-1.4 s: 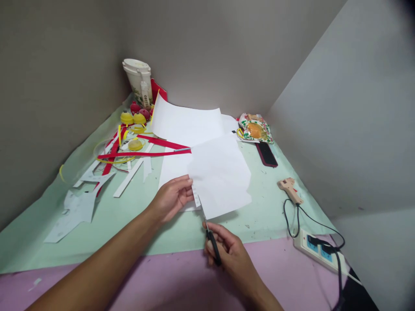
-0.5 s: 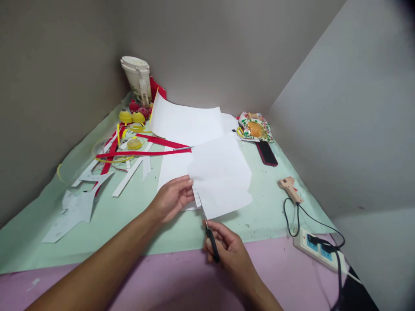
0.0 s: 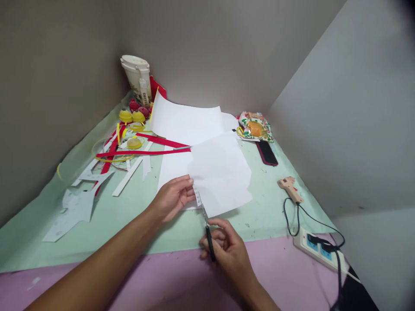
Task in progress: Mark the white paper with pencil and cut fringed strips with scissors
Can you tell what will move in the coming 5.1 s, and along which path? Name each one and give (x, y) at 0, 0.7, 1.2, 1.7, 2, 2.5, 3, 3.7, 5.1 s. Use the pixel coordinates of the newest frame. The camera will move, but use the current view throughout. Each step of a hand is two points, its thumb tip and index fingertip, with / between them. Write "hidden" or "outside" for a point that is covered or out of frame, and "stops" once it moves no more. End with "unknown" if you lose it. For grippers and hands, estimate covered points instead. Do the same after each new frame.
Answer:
smaller white paper sheet: (222, 175) (223, 176) (224, 175) (225, 178) (224, 180) (219, 190) (220, 189) (218, 193) (219, 195)
left hand: (197, 182)/(201, 180) (198, 184)/(203, 182) (198, 184)/(204, 181) (201, 186)/(208, 182) (200, 184)/(203, 186) (201, 185)/(202, 188) (201, 185)/(202, 190) (200, 184)/(206, 187) (204, 185)/(200, 190)
right hand: (203, 238)/(208, 225) (205, 238)/(204, 216) (207, 236)/(205, 216) (208, 237)/(206, 214) (207, 236)/(205, 215) (207, 236)/(206, 214) stops

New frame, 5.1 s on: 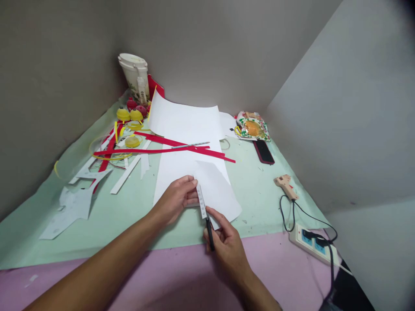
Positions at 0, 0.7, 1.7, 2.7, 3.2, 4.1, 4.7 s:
black-handled scissors: (208, 222) (209, 229) (209, 219) (209, 217) (209, 215) (208, 211) (207, 205)
right hand: (206, 231)/(205, 209) (208, 235)/(204, 216) (205, 222)/(200, 210) (205, 222)/(200, 208) (204, 219)/(199, 207) (204, 214)/(199, 204) (205, 209)/(199, 200)

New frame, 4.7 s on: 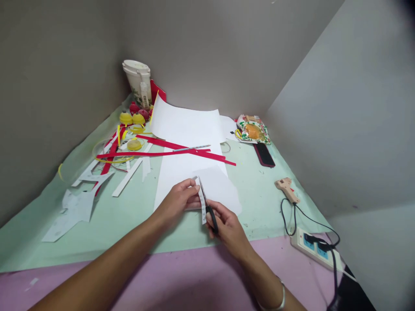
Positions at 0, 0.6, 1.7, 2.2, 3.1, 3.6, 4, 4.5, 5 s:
black-handled scissors: (209, 208) (217, 190) (225, 180) (228, 180) (227, 181) (226, 182) (226, 182) (226, 181) (220, 184)
smaller white paper sheet: (219, 191) (210, 185) stops
narrow pencil-marked paper strip: (202, 200) (192, 190) (202, 206) (202, 195) (199, 190) (199, 190) (199, 190) (199, 190) (193, 193)
left hand: (203, 187)/(198, 192) (192, 175)/(187, 180) (201, 198)/(203, 205) (197, 197)/(193, 195) (192, 194)/(187, 186) (190, 190)/(187, 187) (189, 191)/(186, 187) (193, 192)/(190, 187) (196, 195)/(191, 189)
right hand: (206, 212)/(200, 203) (218, 194)/(215, 185) (218, 188)/(221, 177) (222, 187)/(225, 177) (221, 187)/(224, 178) (220, 188)/(223, 179) (219, 189)/(222, 179) (219, 189)/(222, 179) (215, 192)/(217, 182)

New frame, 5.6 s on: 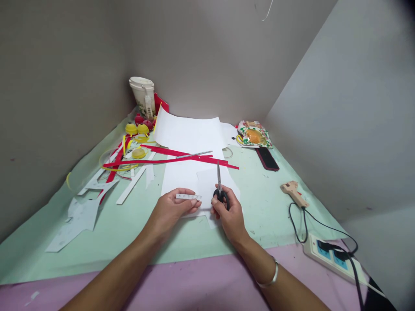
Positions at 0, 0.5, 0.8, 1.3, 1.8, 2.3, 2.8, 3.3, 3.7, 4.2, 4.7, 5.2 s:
black-handled scissors: (220, 190) (224, 188) (237, 175) (235, 177) (270, 169) (276, 169) (268, 174) (269, 176) (269, 178) (269, 179) (263, 179) (272, 181)
smaller white paper sheet: (212, 187) (212, 187) (217, 194) (217, 197) (250, 187) (259, 188) (254, 192) (255, 194) (258, 200) (257, 198) (253, 198) (258, 197)
narrow pencil-marked paper strip: (195, 197) (183, 188) (175, 182) (177, 184) (175, 183) (175, 183) (177, 184) (177, 184) (197, 206) (209, 219) (212, 220) (221, 227)
large white paper sheet: (187, 178) (187, 178) (187, 178) (187, 178) (187, 178) (187, 178) (187, 178) (187, 178) (187, 178) (198, 185) (193, 185) (191, 185)
left hand: (200, 199)/(194, 194) (187, 187)/(181, 184) (179, 182)/(171, 179) (181, 184)/(174, 181) (179, 183)/(172, 180) (180, 183)/(172, 179) (181, 184)/(174, 180) (181, 184)/(174, 180) (201, 207)/(198, 204) (214, 221)/(211, 218) (217, 220)/(213, 218) (221, 222)/(217, 219)
right hand: (214, 198)/(216, 187) (216, 197)/(222, 183) (223, 191)/(239, 170) (229, 192)/(238, 172) (265, 179)/(272, 163) (275, 181)/(279, 165) (268, 183)/(270, 169) (268, 185)/(269, 172) (271, 189)/(267, 175) (268, 190)/(265, 177) (264, 191)/(261, 178) (273, 193)/(269, 179)

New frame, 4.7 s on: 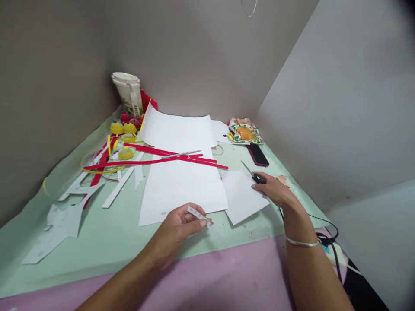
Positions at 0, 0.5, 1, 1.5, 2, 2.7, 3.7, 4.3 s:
black-handled scissors: (254, 175) (262, 177) (250, 176) (244, 174) (203, 190) (201, 199) (204, 195) (205, 195)
smaller white paper sheet: (244, 194) (249, 194) (240, 195) (229, 188) (221, 184) stops
narrow pencil-marked paper strip: (204, 219) (212, 225) (208, 219) (206, 221) (190, 205) (187, 201) (188, 206) (189, 206)
left hand: (208, 219)/(204, 217) (213, 220)/(209, 218) (208, 214)/(204, 212) (212, 221)/(209, 220) (193, 201)/(189, 200) (190, 202)/(187, 200) (194, 209)/(190, 204) (192, 203)/(191, 209)
right hand: (254, 188)/(251, 174) (263, 188)/(259, 175) (251, 188)/(247, 176) (241, 180)/(245, 170) (203, 201)/(203, 183) (200, 208)/(198, 193) (202, 202)/(202, 190) (203, 201)/(202, 190)

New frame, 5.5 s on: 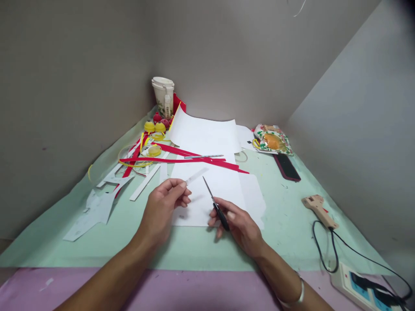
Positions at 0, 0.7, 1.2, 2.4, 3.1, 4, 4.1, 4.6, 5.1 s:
black-handled scissors: (215, 205) (213, 210) stops
narrow pencil-marked paper strip: (192, 178) (195, 181) (197, 182) (197, 183) (194, 186) stops
left hand: (188, 183)/(187, 188) (190, 186)/(190, 191) (192, 186)/(192, 192) stops
right hand: (227, 214)/(214, 200) (216, 225)/(209, 208) stops

